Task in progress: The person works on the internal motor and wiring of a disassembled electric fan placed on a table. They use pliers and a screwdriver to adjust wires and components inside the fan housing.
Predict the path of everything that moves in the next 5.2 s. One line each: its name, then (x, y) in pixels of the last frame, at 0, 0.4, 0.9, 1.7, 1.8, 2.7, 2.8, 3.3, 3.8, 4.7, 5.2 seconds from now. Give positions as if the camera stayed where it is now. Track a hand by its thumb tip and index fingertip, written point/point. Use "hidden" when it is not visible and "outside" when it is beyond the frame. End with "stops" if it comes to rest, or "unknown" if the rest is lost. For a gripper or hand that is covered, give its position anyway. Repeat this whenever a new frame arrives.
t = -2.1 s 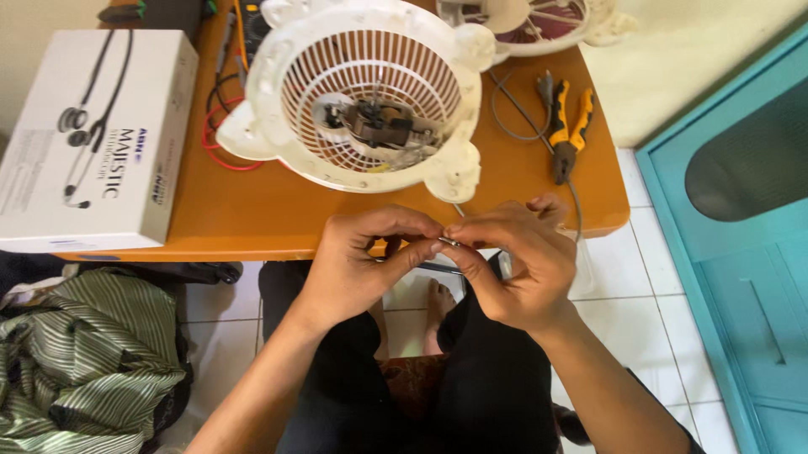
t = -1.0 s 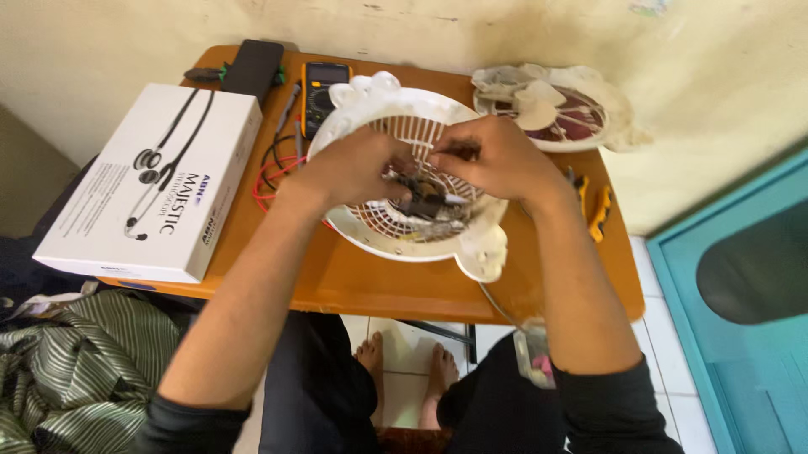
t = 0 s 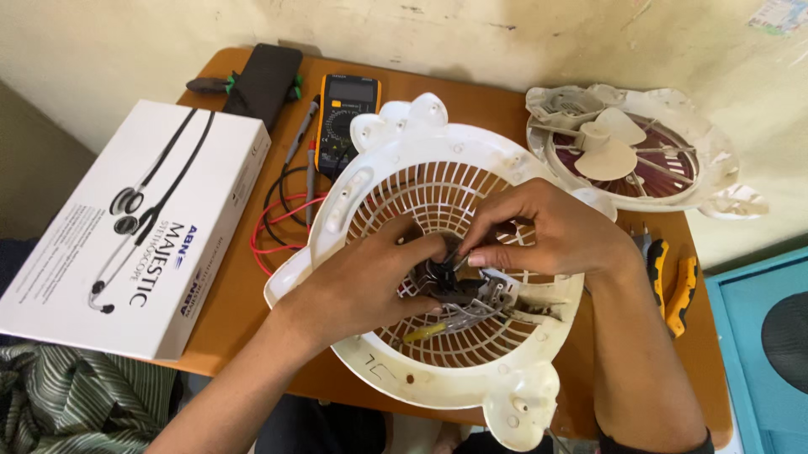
white fan housing with motor: (437, 267) (440, 266) (443, 262) (470, 259) (475, 260) (455, 281) (454, 283) (435, 270) stops
small metal screw: (461, 262) (456, 278) (452, 274) (477, 274) (481, 277) (466, 301) (463, 300) (448, 294) (434, 289) (442, 293) hidden
left hand: (434, 317)/(442, 258) (437, 312)/(440, 258) (441, 303)/(445, 252) (275, 113)/(251, 61) (276, 113)/(254, 63) (430, 320)/(422, 311) (429, 307)/(428, 300) (426, 305)/(431, 272) (403, 301)/(443, 269) (420, 319)/(439, 275) (420, 318)/(434, 278)
right hand: (479, 266)/(467, 254) (474, 285)/(458, 270) (468, 276)/(450, 263) (490, 283)/(471, 263) (494, 288)/(477, 269) (482, 303)/(464, 289) (481, 305)/(462, 290) (470, 300)/(455, 287) (449, 296)/(459, 285) (463, 297)/(446, 284) (440, 294)/(449, 287)

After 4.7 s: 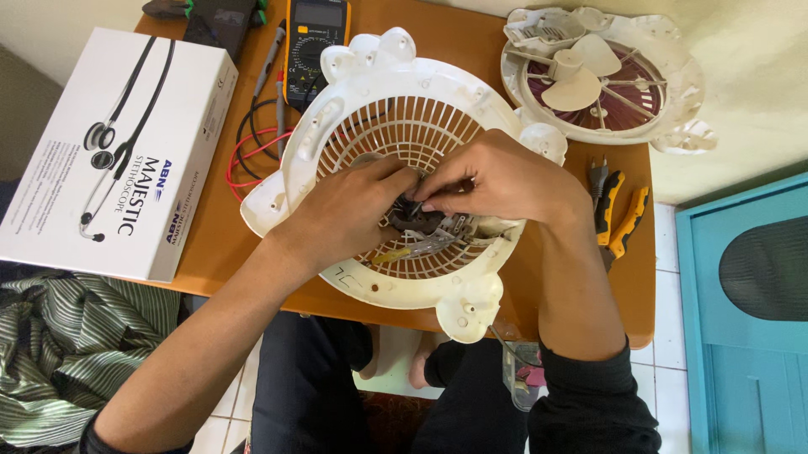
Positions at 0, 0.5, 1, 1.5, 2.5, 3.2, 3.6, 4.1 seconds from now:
clear and yellow screwdriver: (409, 250) (409, 250) (409, 250) (383, 263) (478, 197) (482, 191) (478, 183) (468, 189)
left hand: (394, 231)/(412, 189) (394, 231)/(408, 192) (393, 235)/(402, 196) (384, 234)/(421, 192) (382, 240)/(406, 206) (383, 240)/(409, 208) (380, 243)/(415, 210) (380, 238)/(412, 203)
right hand: (435, 211)/(420, 198) (413, 208)/(423, 201) (431, 217)/(421, 200) (418, 264)/(426, 251) (489, 211)/(494, 183) (496, 161)/(548, 120) (492, 155)/(536, 116) (483, 162)/(524, 120)

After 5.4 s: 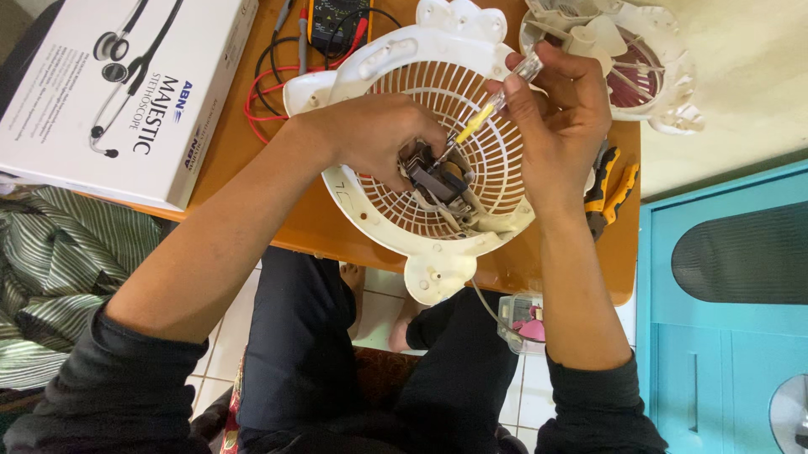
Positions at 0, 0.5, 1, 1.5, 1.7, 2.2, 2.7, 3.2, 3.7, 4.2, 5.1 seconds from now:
clear and yellow screwdriver: (490, 108) (483, 111) (475, 109) (470, 113) (480, 107) (479, 96) (478, 103) stops
left hand: (401, 191)/(436, 162) (396, 185)/(434, 159) (390, 190)/(427, 163) (389, 192)/(438, 165) (389, 186)/(432, 164) stops
right hand: (512, 78)/(535, 59) (518, 83)/(534, 52) (495, 72)/(517, 52) (511, 70)/(516, 53) (519, 64)/(525, 41) (517, 65)/(518, 45) (502, 62)/(507, 53) (517, 58)/(530, 74) (509, 66)/(519, 66) (507, 59)/(513, 66) (513, 63)/(531, 71)

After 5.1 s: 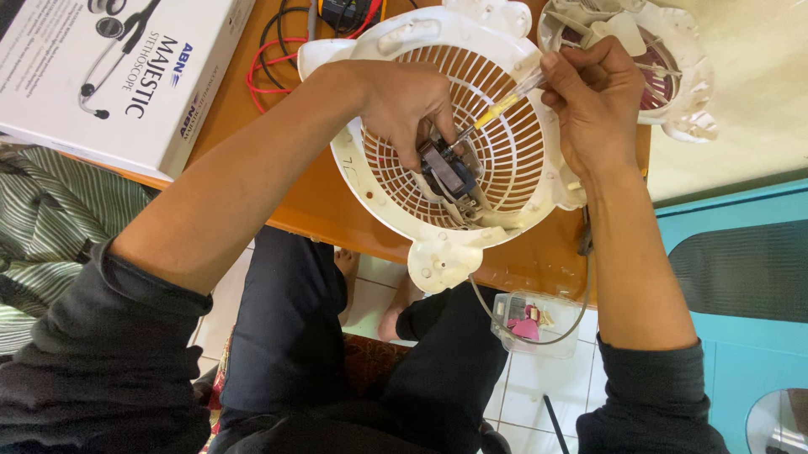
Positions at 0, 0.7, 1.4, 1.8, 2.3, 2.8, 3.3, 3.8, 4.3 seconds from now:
right hand: (551, 56)/(568, 66) (556, 56)/(557, 63) (551, 44)/(574, 73) (549, 51)/(572, 67) (550, 49)/(561, 57) (558, 53)/(568, 61) (553, 41)/(576, 67) (551, 58)/(564, 66) (566, 62)/(581, 74)

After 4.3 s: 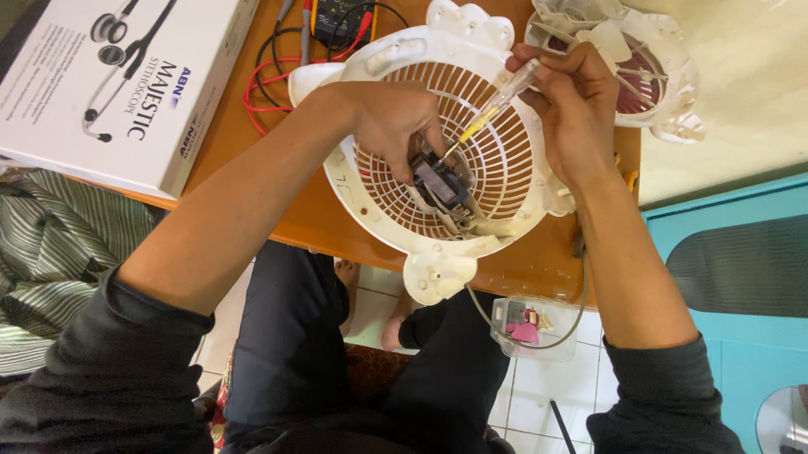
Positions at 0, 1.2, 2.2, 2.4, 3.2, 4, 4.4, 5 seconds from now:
clear and yellow screwdriver: (491, 112) (492, 120) (484, 109) (486, 113) (484, 114) (484, 117) (481, 118) (477, 121)
right hand: (542, 73)/(555, 83) (527, 67)/(555, 87) (534, 65)/(525, 64) (537, 71)/(533, 65) (519, 62)/(528, 78) (525, 71)/(543, 80) (515, 67)/(528, 74) (516, 74)/(535, 84)

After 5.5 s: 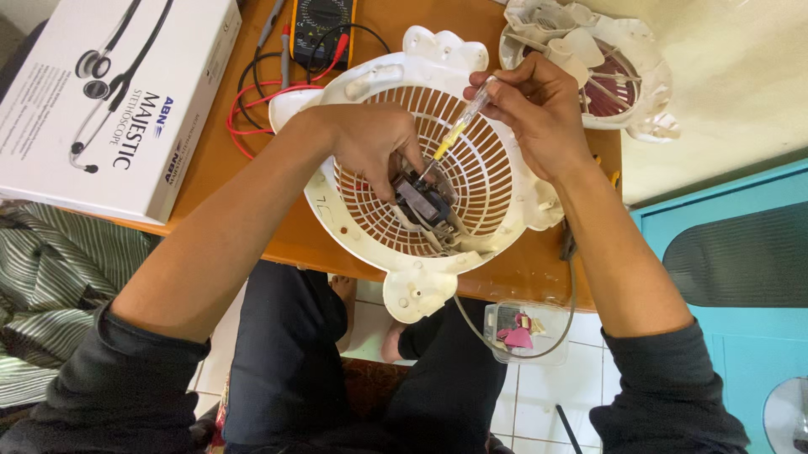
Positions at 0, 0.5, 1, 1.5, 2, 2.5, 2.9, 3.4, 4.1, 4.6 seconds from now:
clear and yellow screwdriver: (461, 127) (461, 134) (472, 103) (506, 144) (536, 247) (569, 382) (594, 385) (590, 381) stops
left hand: (384, 202)/(432, 186) (380, 201)/(427, 187) (404, 217)/(460, 171) (455, 155)/(459, 138) (511, 254)/(518, 231) (544, 355)/(546, 345) (524, 340)/(517, 340) (507, 348)/(505, 340) (537, 352)/(540, 354) (570, 360)/(583, 346)
right hand: (497, 84)/(504, 87) (487, 90)/(514, 99) (508, 49)/(508, 54) (517, 68)/(493, 83) (557, 183)/(541, 187) (593, 339)/(583, 343) (644, 391)/(632, 373) (640, 387)/(626, 376) (644, 387)/(628, 374) (646, 392)/(618, 372)

